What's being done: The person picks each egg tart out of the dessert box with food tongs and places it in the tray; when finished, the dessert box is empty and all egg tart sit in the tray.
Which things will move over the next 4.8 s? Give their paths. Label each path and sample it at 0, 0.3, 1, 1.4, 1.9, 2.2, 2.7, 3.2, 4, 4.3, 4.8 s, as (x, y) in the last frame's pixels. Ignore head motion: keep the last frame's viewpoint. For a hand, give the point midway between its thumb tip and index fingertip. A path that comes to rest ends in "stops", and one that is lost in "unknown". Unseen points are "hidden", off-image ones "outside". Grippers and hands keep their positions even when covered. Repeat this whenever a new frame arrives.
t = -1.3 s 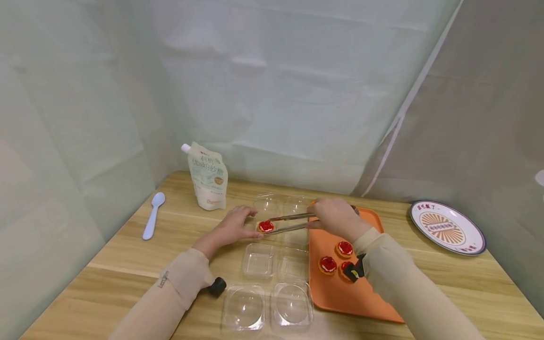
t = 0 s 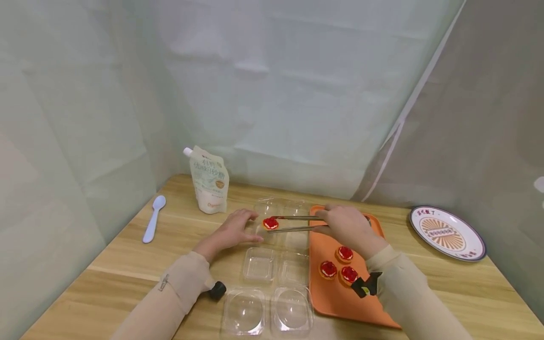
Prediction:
metal food tongs: (309, 223) (317, 223) (336, 225) (352, 229) (361, 237) (365, 246) (367, 255) (365, 257) stops
red-topped egg tart: (270, 224) (277, 221) (295, 219) (310, 221) (318, 228) (322, 237) (323, 246) stops
right hand: (305, 227) (315, 228) (338, 230) (353, 234) (363, 243) (367, 253) (367, 262) stops

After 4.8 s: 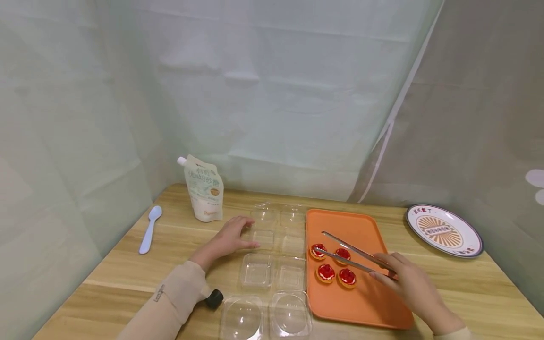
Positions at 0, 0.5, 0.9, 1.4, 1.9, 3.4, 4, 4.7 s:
metal food tongs: (360, 259) (369, 256) (378, 251) (393, 249) (404, 251) (421, 265) stops
right hand: (363, 267) (373, 266) (384, 264) (399, 263) (412, 264) (431, 279) (431, 281) (428, 284)

